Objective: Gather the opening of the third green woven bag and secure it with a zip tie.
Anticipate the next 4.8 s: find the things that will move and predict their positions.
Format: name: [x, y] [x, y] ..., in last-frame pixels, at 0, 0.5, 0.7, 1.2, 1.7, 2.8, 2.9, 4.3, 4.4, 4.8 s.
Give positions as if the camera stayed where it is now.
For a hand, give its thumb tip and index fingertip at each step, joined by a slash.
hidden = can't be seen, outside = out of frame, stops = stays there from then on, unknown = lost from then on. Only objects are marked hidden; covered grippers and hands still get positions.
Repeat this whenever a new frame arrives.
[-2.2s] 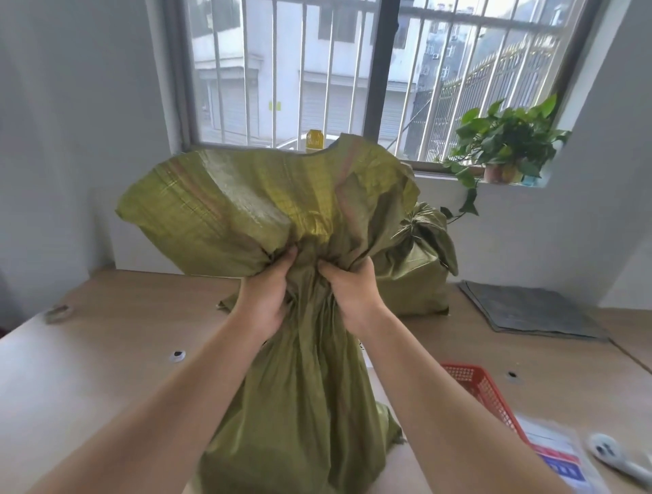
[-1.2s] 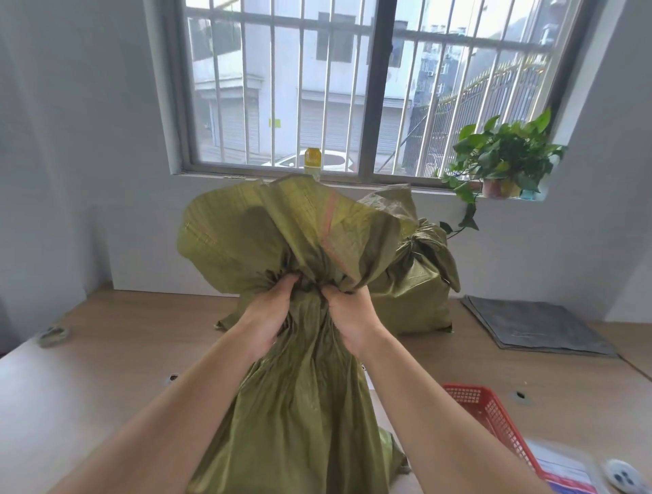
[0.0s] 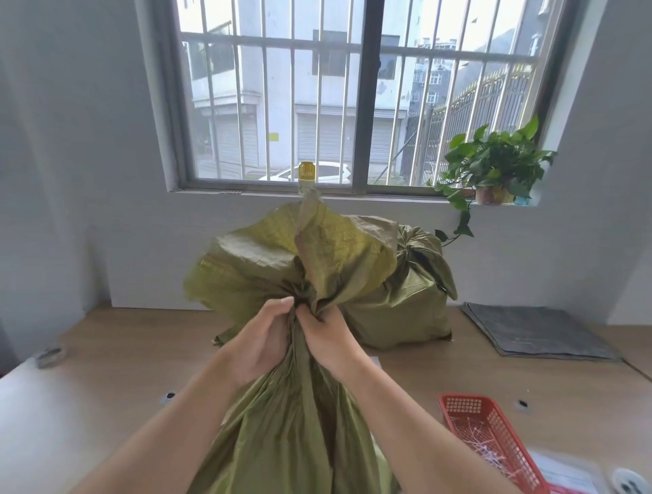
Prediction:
green woven bag: [297, 367] [300, 372] [300, 375] [299, 396] [311, 408] [387, 434] [392, 441] outside outside outside
left hand: [301, 302]/[320, 297] [328, 361]/[321, 328] [321, 348]/[318, 340] [320, 406]/[308, 415] [331, 424]/[325, 444] [395, 435]/[405, 449] [405, 442]/[414, 456] outside outside outside
right hand: [300, 305]/[295, 315] [280, 307]/[276, 289] [275, 301]/[274, 318] [290, 349]/[301, 345] [320, 348]/[331, 359] [419, 396]/[425, 386] [435, 410]/[438, 401] outside outside outside

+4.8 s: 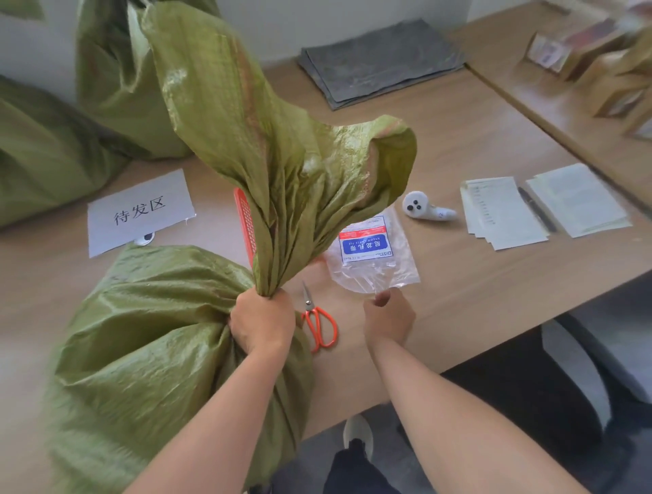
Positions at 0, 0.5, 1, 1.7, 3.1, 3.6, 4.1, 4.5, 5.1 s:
green woven bag: [214, 311] [84, 342] outside outside outside outside outside outside outside
white zip tie: [375, 290] [270, 257] outside hidden outside hidden hidden hidden hidden
left hand: [267, 294]/[276, 302] [128, 315]/[143, 330] outside outside outside outside outside outside outside
right hand: [373, 304]/[374, 303] [298, 278]/[290, 274] outside outside outside outside outside outside outside

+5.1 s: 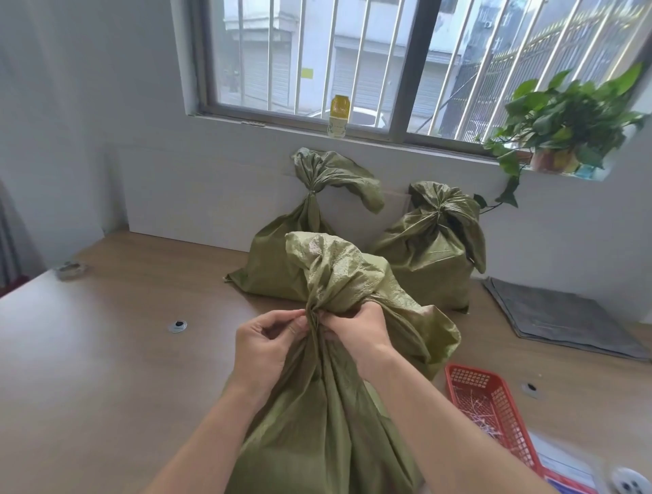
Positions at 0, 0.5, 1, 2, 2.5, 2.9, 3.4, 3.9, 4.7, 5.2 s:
green woven bag: [321, 382] [321, 383] [318, 395] [315, 403] [314, 404] [314, 405] [322, 407] [315, 405] [318, 419] [315, 427]
white zip tie: hidden [330, 328] [328, 322] [329, 334] [332, 332] [332, 334] [338, 329] [325, 330] [324, 334] [331, 342]
left hand: [305, 324]/[304, 314] [329, 338]/[327, 333] [324, 326]/[330, 311] [327, 340]/[330, 332] [332, 340]/[334, 331] [336, 344]/[331, 336] [336, 334]/[335, 331] [318, 333]/[314, 334] [324, 339]/[321, 339] [337, 347]/[324, 349]
right hand: [311, 316]/[320, 315] [328, 324]/[337, 315] [334, 327]/[341, 305] [336, 337]/[334, 326] [339, 336]/[334, 324] [337, 339]/[337, 328] [355, 332]/[355, 333] [350, 330]/[346, 329] [331, 323]/[334, 345] [335, 326]/[336, 350]

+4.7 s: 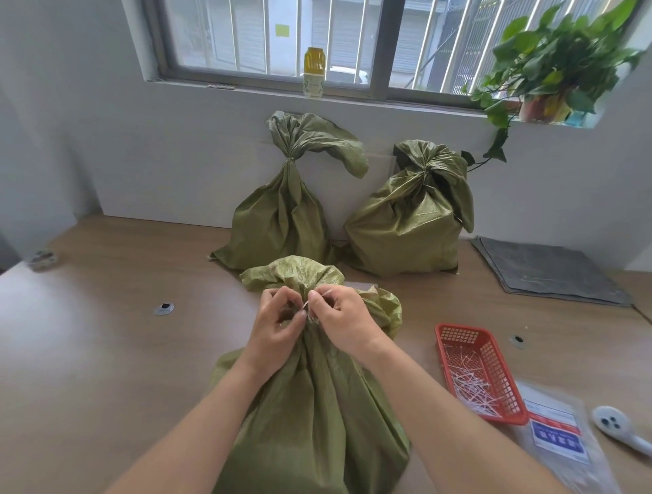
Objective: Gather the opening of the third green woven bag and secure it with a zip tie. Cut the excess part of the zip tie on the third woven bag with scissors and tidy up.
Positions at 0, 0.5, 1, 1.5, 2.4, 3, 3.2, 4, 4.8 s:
green woven bag: [311, 387] [309, 394] [298, 394] stops
white zip tie: [306, 306] [314, 313] [307, 319] stops
orange-handled scissors: hidden hidden hidden [508, 490] [508, 490] [492, 491] [479, 489] outside [470, 407]
left hand: [305, 312]/[302, 312] [319, 319]/[307, 321] [282, 312]/[293, 288] [280, 378]/[292, 327] outside/[527, 464] outside/[523, 475] outside/[499, 473] [523, 493]/[497, 461] outside/[529, 421]
right hand: [311, 294]/[315, 317] [316, 298]/[318, 321] [370, 286]/[340, 289] [398, 347]/[361, 334] outside outside outside outside [542, 476]/[544, 489]

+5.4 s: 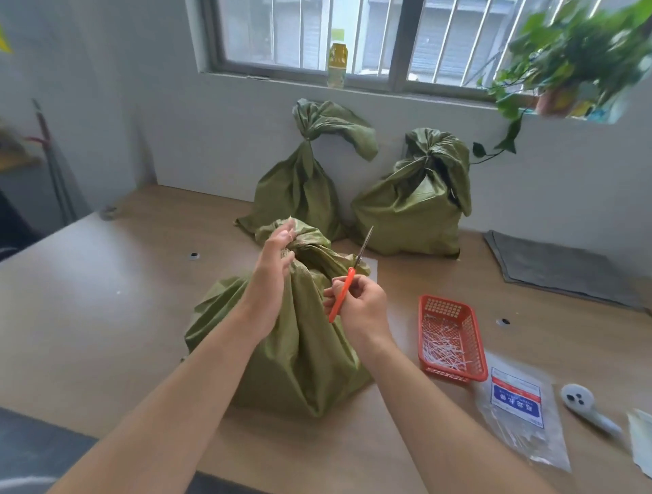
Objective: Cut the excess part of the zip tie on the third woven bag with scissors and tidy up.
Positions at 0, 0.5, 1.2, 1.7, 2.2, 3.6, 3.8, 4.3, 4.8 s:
white zip tie: [284, 243] [284, 242] [284, 241] [285, 239] [284, 240] [274, 256] stops
orange-handled scissors: [348, 280] [333, 276] [314, 279] [313, 269] [312, 268] [320, 279] [339, 284] [407, 328] [447, 373]
white zip tie tail piece: hidden hidden hidden hidden hidden [295, 227] [319, 241] [419, 282] [462, 316]
left hand: [288, 237]/[295, 218] [292, 216]/[292, 205] [291, 216]/[291, 211] [296, 216]/[298, 212] [292, 212]/[294, 206] [296, 216]/[297, 212] [320, 223]/[319, 223] [407, 271]/[405, 271] [446, 322]/[447, 318]
right hand: [338, 282]/[334, 286] [315, 260]/[320, 273] [310, 268]/[323, 271] [306, 259]/[320, 261] [304, 259]/[316, 260] [309, 272]/[316, 285] [326, 279]/[328, 285] [410, 334]/[411, 336] [461, 388]/[462, 378]

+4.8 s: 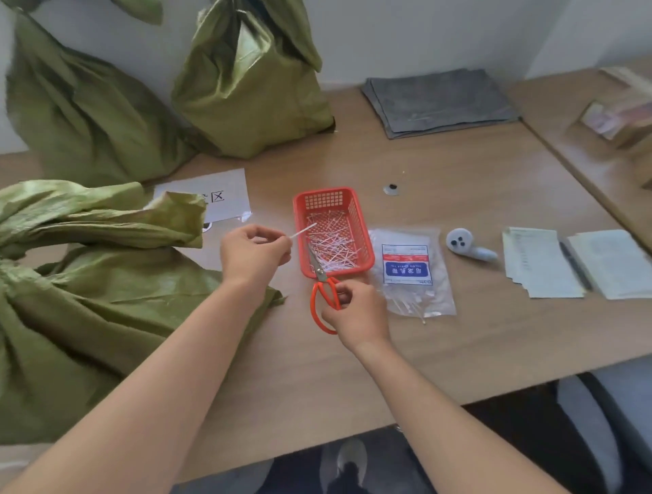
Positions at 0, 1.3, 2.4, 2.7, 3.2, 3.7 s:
green woven bag: [92, 311] [92, 311] [98, 337] [112, 338] [41, 318] outside
orange-handled scissors: [323, 287] [349, 319] [346, 327] [346, 327] [346, 327] hidden
left hand: [286, 246]/[284, 242] [297, 284]/[296, 271] outside outside outside outside
right hand: [326, 311]/[324, 301] [338, 314]/[338, 320] outside/[59, 263] outside/[47, 284] outside outside

